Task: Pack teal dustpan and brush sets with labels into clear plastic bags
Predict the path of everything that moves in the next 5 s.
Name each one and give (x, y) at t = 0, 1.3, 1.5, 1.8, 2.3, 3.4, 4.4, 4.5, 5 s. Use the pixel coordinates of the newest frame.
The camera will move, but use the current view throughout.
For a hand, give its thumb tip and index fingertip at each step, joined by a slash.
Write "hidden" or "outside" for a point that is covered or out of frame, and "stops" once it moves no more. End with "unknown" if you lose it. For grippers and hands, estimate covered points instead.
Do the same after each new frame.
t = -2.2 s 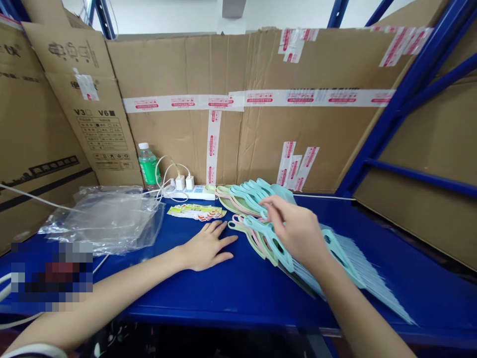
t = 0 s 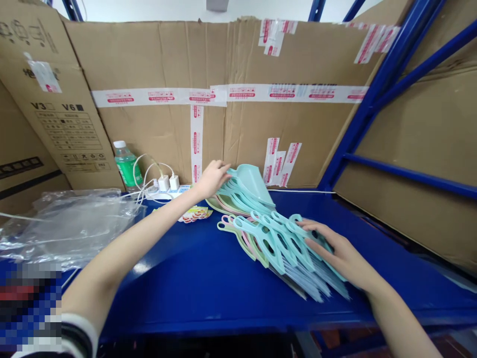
teal dustpan: (250, 185) (173, 248) (181, 267) (184, 272) (182, 271) (184, 275) stops
teal hand brush: (325, 245) (216, 210) (198, 233) (194, 253) (190, 257) (188, 268) stops
left hand: (229, 174)/(231, 169) (142, 238)/(153, 228) (151, 260)/(162, 243) (153, 264)/(165, 237) (146, 266)/(159, 244) (147, 259)/(155, 251) (158, 240)/(155, 245) (159, 242)/(160, 248) (162, 248)/(149, 263)
right hand: (303, 237)/(298, 232) (190, 226)/(194, 224) (172, 249)/(177, 245) (167, 258)/(170, 256) (163, 258)/(164, 253) (223, 223)/(218, 229) (178, 287)/(172, 251) (178, 287)/(173, 250) (177, 286)/(179, 246)

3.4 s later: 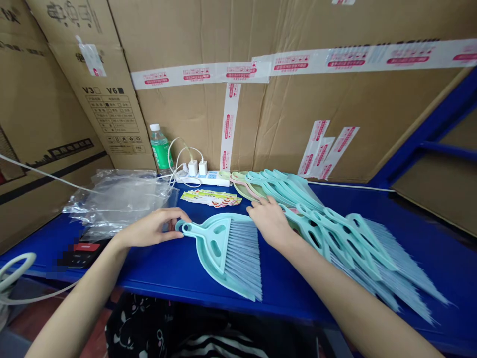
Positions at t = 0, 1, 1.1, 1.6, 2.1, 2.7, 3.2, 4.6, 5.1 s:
yellow-green paper label: hidden hidden hidden hidden hidden hidden (216, 200) (226, 223) (238, 253)
left hand: (185, 235)/(191, 229) (194, 219)/(191, 223) (195, 221)/(195, 226) (199, 227)/(187, 239) (198, 230)/(195, 239) (195, 229)/(189, 239) (228, 206)/(224, 202) (222, 231)/(226, 239) (225, 268)/(236, 282)
right hand: (256, 210)/(249, 215) (213, 264)/(206, 231) (214, 264)/(206, 230) (213, 263)/(211, 227) (212, 263)/(211, 227) (213, 267)/(212, 229) (211, 268)/(210, 228) (249, 211)/(237, 212) (234, 239)/(232, 226)

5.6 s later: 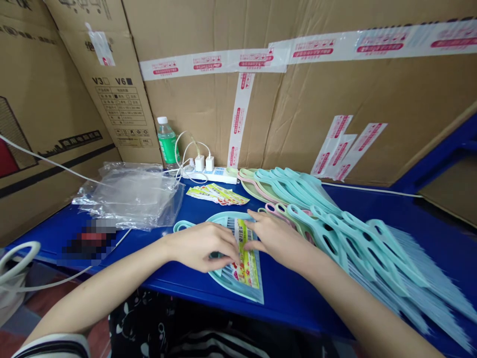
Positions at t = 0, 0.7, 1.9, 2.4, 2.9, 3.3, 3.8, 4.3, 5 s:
teal dustpan: (231, 256) (231, 256) (227, 250) (227, 251) (228, 250) (230, 247) (231, 244) stops
teal hand brush: (230, 253) (230, 253) (226, 247) (226, 248) (227, 247) (229, 244) (231, 241) stops
yellow-green paper label: (245, 255) (244, 256) (246, 246) (247, 247) (249, 247) (251, 245) (253, 243) stops
clear plastic bag: (131, 194) (131, 194) (131, 194) (130, 195) (133, 196) (137, 197) (147, 203) (139, 203) (171, 223)
left hand: (233, 260)/(241, 272) (217, 222)/(219, 220) (163, 193)/(171, 192) (164, 191)/(169, 188) (157, 189)/(166, 185) (179, 202)/(191, 197) (187, 199)/(194, 195) (172, 203)/(181, 196) (194, 207)/(202, 206)
right hand: (246, 247)/(245, 232) (226, 263)/(224, 219) (206, 301)/(214, 269) (209, 289)/(214, 269) (209, 285)/(215, 267) (210, 279)/(215, 265) (210, 275)/(217, 260) (211, 270)/(217, 254) (210, 270)/(216, 255)

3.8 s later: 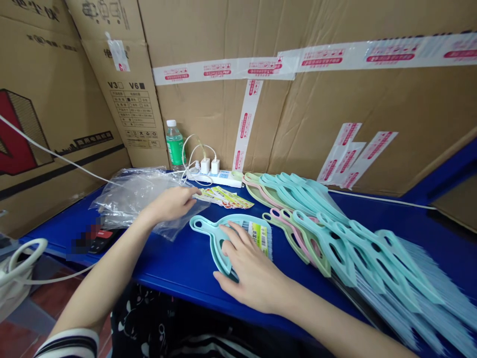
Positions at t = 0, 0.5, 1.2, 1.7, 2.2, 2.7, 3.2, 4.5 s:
teal dustpan: (236, 247) (238, 246) (239, 247) (238, 247) (238, 248) (237, 253) (238, 251) (228, 236)
teal hand brush: (236, 244) (237, 243) (238, 244) (237, 244) (237, 245) (236, 248) (236, 247) (226, 231)
yellow-green paper label: (257, 247) (259, 247) (260, 247) (258, 247) (258, 248) (253, 261) (253, 257) (241, 236)
clear plastic bag: (155, 202) (147, 202) (178, 223) (184, 231) (184, 232) (185, 232) (184, 233) (177, 228)
left hand: (192, 200)/(199, 197) (178, 204)/(186, 197) (199, 209)/(207, 207) (205, 214)/(217, 206) (206, 213)/(216, 203) (209, 212)/(216, 201) (206, 213)/(216, 211) (204, 227)/(199, 223)
right hand: (214, 276)/(220, 262) (214, 272)/(221, 256) (213, 272)/(220, 257) (214, 273)/(220, 262) (215, 263)/(222, 254) (242, 258)/(242, 220) (242, 249)/(241, 215) (250, 221)/(250, 198)

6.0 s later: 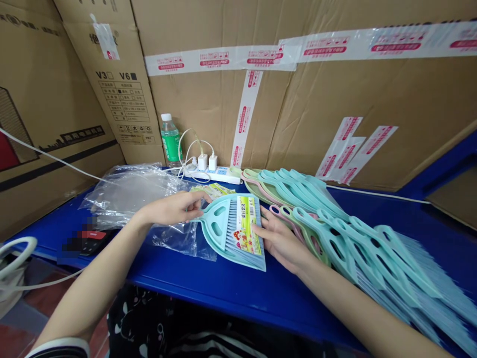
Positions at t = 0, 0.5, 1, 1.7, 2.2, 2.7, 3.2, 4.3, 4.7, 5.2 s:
teal dustpan: (231, 229) (231, 227) (231, 227) (229, 227) (225, 229) (214, 227) (211, 227) (211, 231) stops
teal hand brush: (229, 224) (230, 222) (229, 222) (227, 223) (224, 225) (212, 223) (210, 223) (210, 227) stops
yellow-green paper label: (246, 225) (246, 224) (246, 224) (244, 225) (240, 229) (228, 226) (226, 226) (225, 230) stops
clear plastic bag: (183, 227) (183, 224) (186, 221) (205, 227) (207, 227) (207, 229) (209, 229) (214, 238) stops
left hand: (205, 213)/(212, 207) (207, 200)/(211, 196) (175, 196)/(175, 203) (183, 207)/(189, 210) (177, 207)/(184, 214) (167, 203)/(175, 209) (167, 206)/(177, 210) (173, 206)/(188, 213) (172, 206)/(185, 213) (178, 205)/(191, 212)
right hand: (246, 223)/(249, 198) (245, 223)/(249, 199) (245, 224)/(246, 199) (244, 224)/(250, 202) (243, 223)/(252, 200) (244, 227)/(252, 204) (243, 233)/(245, 206) (245, 245)/(241, 229) (250, 242)/(246, 230) (251, 232)/(244, 218)

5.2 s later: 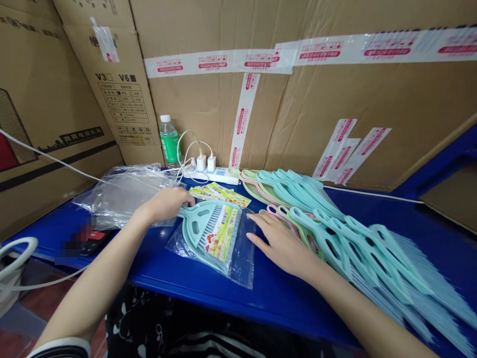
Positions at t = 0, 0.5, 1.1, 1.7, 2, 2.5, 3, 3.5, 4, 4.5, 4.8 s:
teal dustpan: (209, 232) (211, 236) (211, 239) (209, 239) (209, 240) (211, 239) (215, 235) (225, 233) (231, 228) stops
teal hand brush: (209, 228) (209, 232) (210, 234) (208, 235) (208, 236) (211, 235) (215, 231) (225, 229) (231, 224) stops
yellow-green paper label: (222, 234) (223, 240) (221, 247) (217, 248) (217, 248) (223, 246) (225, 244) (230, 248) (234, 242) stops
clear plastic bag: (213, 241) (214, 248) (214, 253) (212, 255) (213, 255) (214, 255) (217, 253) (228, 250) (231, 242) stops
left hand: (176, 205)/(190, 212) (177, 204)/(193, 212) (184, 203)/(197, 213) (186, 202)/(198, 210) (209, 211)/(213, 215) (217, 265)/(216, 263) (211, 282)/(213, 271) (205, 272)/(208, 268) (209, 255)/(209, 258) (205, 255)/(204, 259) (202, 255)/(202, 260)
right hand: (249, 232)/(242, 218) (254, 226)/(244, 222) (258, 231)/(251, 226) (258, 239)/(254, 238) (257, 234)/(247, 231) (257, 233)/(248, 236) (265, 243)/(257, 247) (279, 263)/(273, 268) (282, 262)/(273, 264) (280, 260)/(275, 264) (280, 259)/(274, 266)

